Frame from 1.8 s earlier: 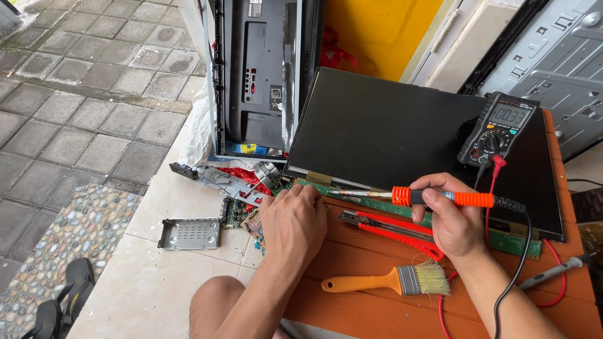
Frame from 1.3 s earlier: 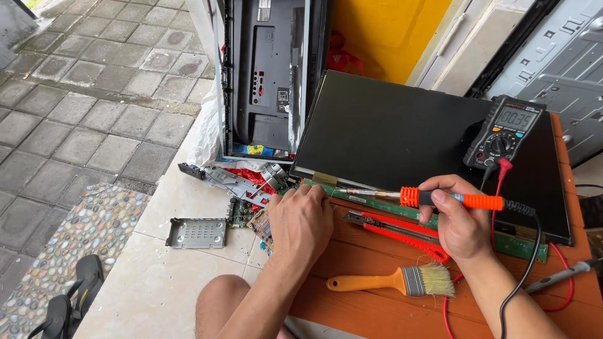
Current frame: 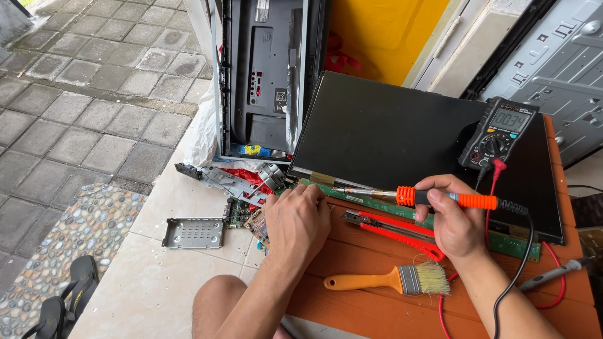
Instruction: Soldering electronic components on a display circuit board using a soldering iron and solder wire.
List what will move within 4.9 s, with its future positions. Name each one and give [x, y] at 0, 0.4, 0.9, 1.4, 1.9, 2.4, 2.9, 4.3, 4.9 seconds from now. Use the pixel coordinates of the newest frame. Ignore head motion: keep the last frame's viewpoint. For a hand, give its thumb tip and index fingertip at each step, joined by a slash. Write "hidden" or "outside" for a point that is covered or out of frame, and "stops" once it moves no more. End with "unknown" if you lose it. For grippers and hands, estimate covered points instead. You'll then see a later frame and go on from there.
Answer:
green solder wire spool: hidden hidden hidden hidden [308, 251] [303, 211] [312, 210] stops
left hand: [322, 202]/[320, 203] [321, 202]/[319, 203] [321, 202]/[319, 203] [321, 203]/[320, 203] [340, 254]/[306, 210] [314, 202]/[309, 202] [318, 200]/[316, 198] stops

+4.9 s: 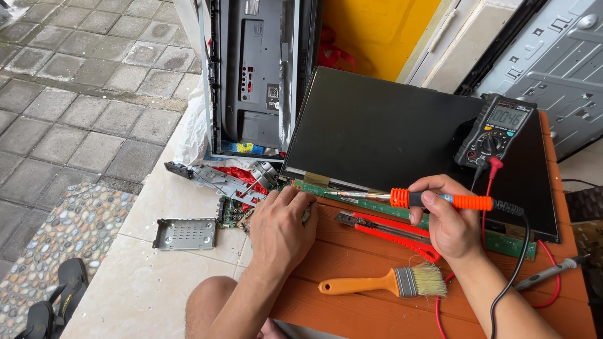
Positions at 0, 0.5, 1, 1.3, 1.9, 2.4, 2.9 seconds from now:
orange soldering iron: [413, 199] [413, 198] [413, 198] [413, 198] [414, 198] [421, 199] [472, 225]
green solder wire spool: [306, 215] [306, 215] [306, 215] [306, 215] [306, 216] [314, 243] [326, 260]
left hand: [313, 206]/[311, 204] [312, 206]/[310, 203] [313, 205]/[311, 204] [314, 206]/[310, 205] [314, 206]/[309, 205] [340, 247]/[318, 207] [341, 296]/[319, 248]
right hand: [426, 196]/[411, 191] [426, 195]/[411, 190] [426, 196]/[411, 191] [426, 195]/[411, 191] [427, 195]/[411, 189] [438, 198]/[422, 193] [469, 238]/[466, 215]

